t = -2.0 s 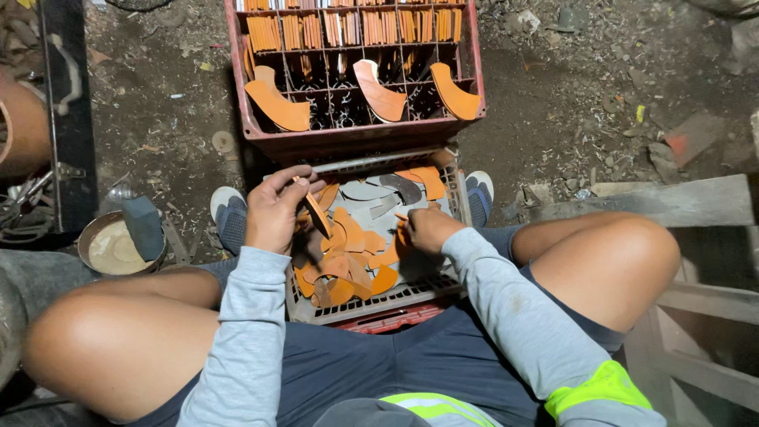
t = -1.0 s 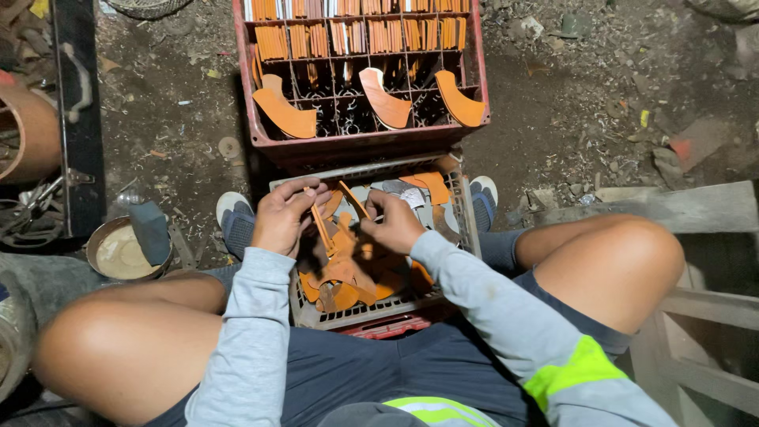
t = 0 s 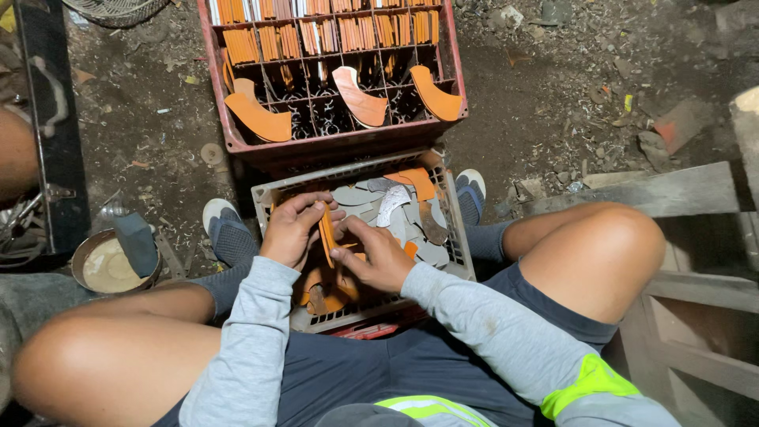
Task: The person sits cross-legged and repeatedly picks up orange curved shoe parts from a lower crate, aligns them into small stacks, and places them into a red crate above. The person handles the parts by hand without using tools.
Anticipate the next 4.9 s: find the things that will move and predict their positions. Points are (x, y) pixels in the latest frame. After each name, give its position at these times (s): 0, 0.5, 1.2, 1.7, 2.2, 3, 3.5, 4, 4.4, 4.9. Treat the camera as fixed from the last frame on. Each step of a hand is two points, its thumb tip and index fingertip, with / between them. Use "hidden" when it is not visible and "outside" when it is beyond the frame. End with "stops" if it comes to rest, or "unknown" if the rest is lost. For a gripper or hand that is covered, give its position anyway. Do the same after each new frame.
stack of orange curved shoe parts: (327, 237) (328, 249) (324, 249) (318, 244) (313, 241) (294, 240) (345, 224) (261, 192) (259, 186) (243, 190)
orange curved shoe part: hidden hidden hidden hidden hidden hidden (323, 267) (254, 246) (252, 246) (238, 250)
left hand: (319, 204)/(330, 198) (326, 213)/(334, 207) (322, 212)/(329, 206) (315, 209)/(322, 204) (308, 207)/(316, 201) (295, 202)/(309, 199) (345, 221)/(343, 221) (256, 190)/(259, 176) (257, 189)/(257, 176) (241, 190)/(243, 176)
right hand: (336, 252)/(340, 235) (408, 180)/(405, 171) (402, 199)/(400, 183) (395, 186)/(406, 174) (398, 213)/(400, 212) (371, 212)/(372, 205) (382, 204)/(384, 190) (453, 186)/(455, 183) (340, 293)/(320, 262) (363, 236)/(354, 211)

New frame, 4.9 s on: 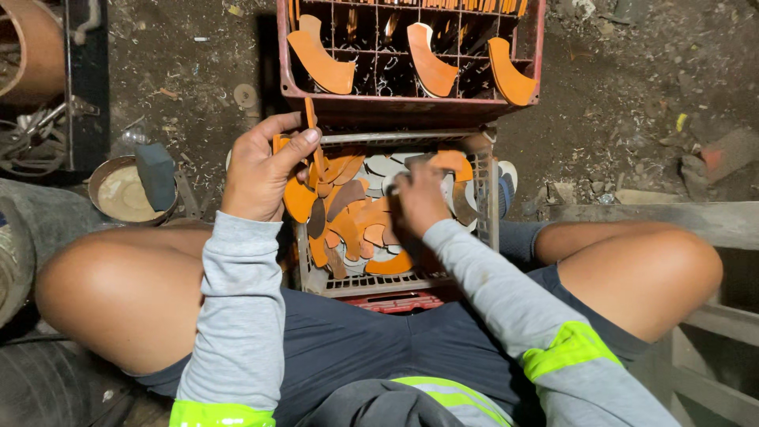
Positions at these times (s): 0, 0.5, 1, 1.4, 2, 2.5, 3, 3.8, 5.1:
stack of orange curved shoe parts: (314, 136) (309, 144) (316, 144) (334, 148) (388, 212) (396, 186) (380, 179) (445, 128) (510, 78)
orange curved shoe part: (298, 198) (293, 201) (297, 206) (307, 212) (344, 243) (366, 235) (359, 221) (358, 221) (218, 200)
left hand: (315, 135)/(314, 122) (311, 138)/(311, 124) (319, 146)/(315, 135) (338, 155)/(333, 141) (389, 203)/(392, 197) (393, 181)/(391, 163) (373, 161)/(374, 143) (368, 159)/(363, 133) (180, 119)/(191, 112)
right hand: (400, 210)/(396, 183) (390, 199)/(386, 182) (343, 221)/(343, 213) (347, 224)/(346, 217) (413, 193)/(410, 192) (404, 195)/(414, 184) (393, 217)/(403, 203) (461, 158)/(461, 132) (343, 198)/(353, 193)

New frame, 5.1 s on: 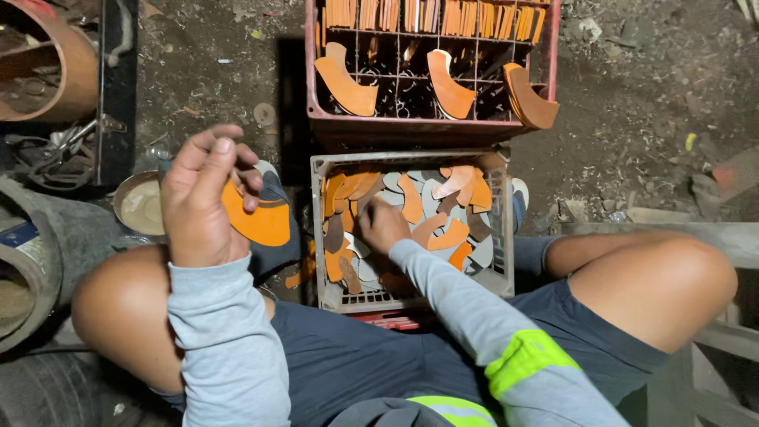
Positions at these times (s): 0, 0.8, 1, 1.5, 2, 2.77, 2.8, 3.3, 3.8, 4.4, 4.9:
orange curved shoe part: (255, 219) (316, 192) (289, 183) (308, 192) (316, 197) (323, 202) (323, 202) (357, 207) (386, 246) (380, 236) (381, 239)
stack of orange and brown curved shoe parts: hidden hidden hidden hidden hidden hidden hidden (403, 192) (422, 189) (403, 194) (402, 195)
left hand: (225, 143)/(234, 136) (323, 172)/(309, 169) (290, 160)/(281, 159) (312, 170)/(302, 169) (321, 175)/(307, 172) (320, 171)/(318, 173) (317, 171)/(316, 174) (346, 179)/(346, 179) (384, 180)/(400, 180) (382, 170)/(392, 150) (387, 175)/(394, 154)
right hand: (362, 214)/(371, 209) (336, 200)/(334, 202) (348, 235)/(330, 216) (352, 228)/(331, 213) (352, 228)/(342, 221) (341, 226)/(341, 217) (343, 228)/(344, 219) (413, 199)/(409, 189) (428, 207)/(436, 195) (416, 234)/(427, 209) (412, 238)/(422, 218)

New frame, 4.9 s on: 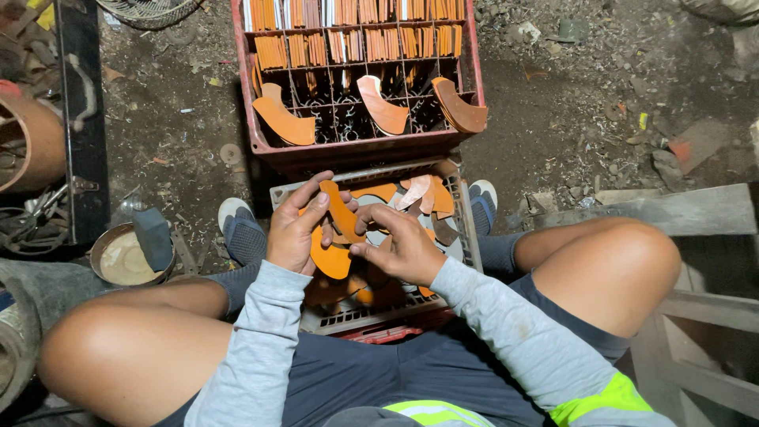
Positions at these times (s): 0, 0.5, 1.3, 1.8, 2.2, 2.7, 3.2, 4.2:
stack of orange and brown curved shoe parts: (340, 211) (343, 210) (356, 207) (343, 212) (357, 194) (450, 101) (465, 103) (465, 103)
left hand: (323, 194)/(330, 173) (311, 192)/(330, 172) (321, 199)/(325, 177) (321, 194)/(328, 178) (326, 194)/(325, 173) (330, 201)/(336, 190) (271, 195)/(275, 189) (323, 225)/(307, 208)
right hand: (355, 251)/(362, 230) (358, 249)/(366, 235) (386, 213)/(364, 210) (354, 250)/(364, 229) (377, 225)/(375, 196) (467, 123)/(470, 99) (437, 160)/(442, 158) (360, 232)/(356, 219)

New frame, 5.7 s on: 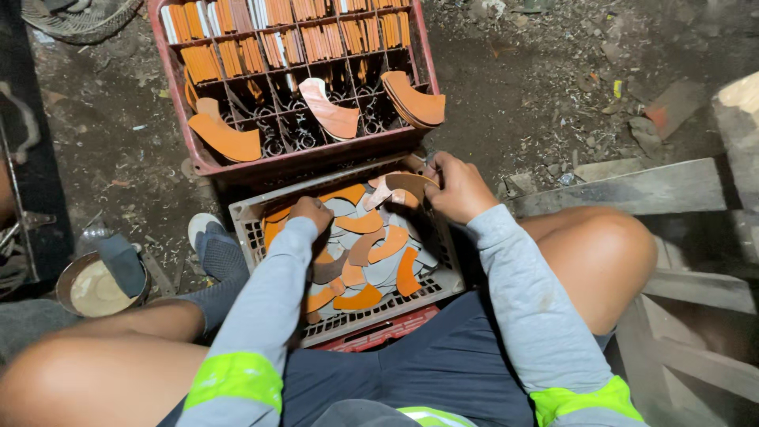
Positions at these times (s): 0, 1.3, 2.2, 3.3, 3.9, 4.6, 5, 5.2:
thin stack of orange curved shoe parts: (409, 184) (333, 228) (291, 249) (314, 212) (322, 215) (327, 209) (335, 204) (339, 192)
bunch of bright orange curved shoe parts: hidden (278, 268) (285, 283) (300, 250) (306, 253) (319, 241) (311, 265) (314, 277)
left hand: (333, 210)/(325, 210) (287, 236)/(287, 224) (278, 220)/(285, 204) (279, 228)/(289, 208) (282, 226)/(296, 212) (287, 228)/(295, 216) (289, 226)/(298, 224) (298, 254)/(301, 239)
right hand: (428, 186)/(433, 175) (346, 241)/(347, 222) (303, 281)/(299, 251) (327, 241)/(326, 219) (346, 218)/(338, 207) (344, 220)/(340, 204) (347, 209)/(350, 191) (354, 205)/(358, 186)

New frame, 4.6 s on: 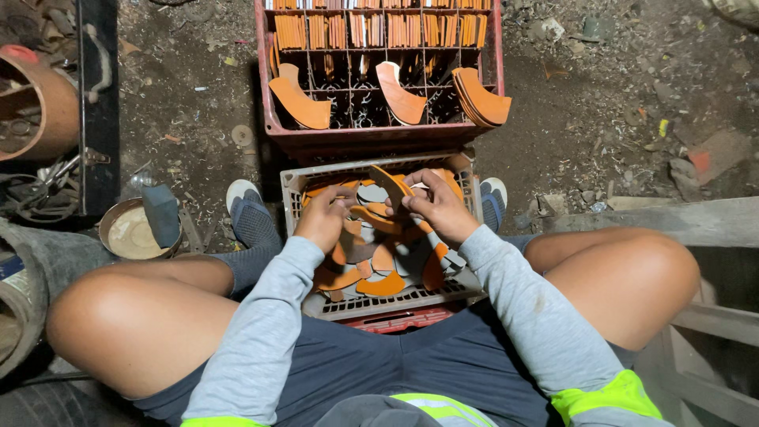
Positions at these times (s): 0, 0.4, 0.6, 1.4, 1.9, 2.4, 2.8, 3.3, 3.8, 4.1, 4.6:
thin stack of orange curved shoe parts: (391, 187) (399, 184) (406, 173) (393, 191) (371, 219) (368, 178) (360, 204) stops
bunch of bright orange curved shoe parts: (371, 219) (365, 239) (370, 249) (339, 246) (337, 250) (360, 265) (353, 250) (346, 244) stops
left hand: (345, 201)/(352, 192) (352, 198)/(359, 198) (360, 225)/(363, 211) (349, 207)/(352, 200) (340, 203)/(346, 198) (343, 194)/(352, 193) (346, 189)/(347, 176) (337, 186)/(349, 176) (341, 187)/(348, 169) (354, 198)/(349, 164) (350, 194)/(348, 167)
right hand: (407, 200)/(403, 185) (411, 191)/(414, 175) (418, 188)/(423, 170) (413, 199)/(418, 158) (389, 216)/(384, 203) (388, 195)/(386, 173) (374, 225)/(367, 200) (370, 221)/(369, 200) (370, 238)/(368, 210) (370, 232)/(371, 205) (372, 232)/(364, 208)

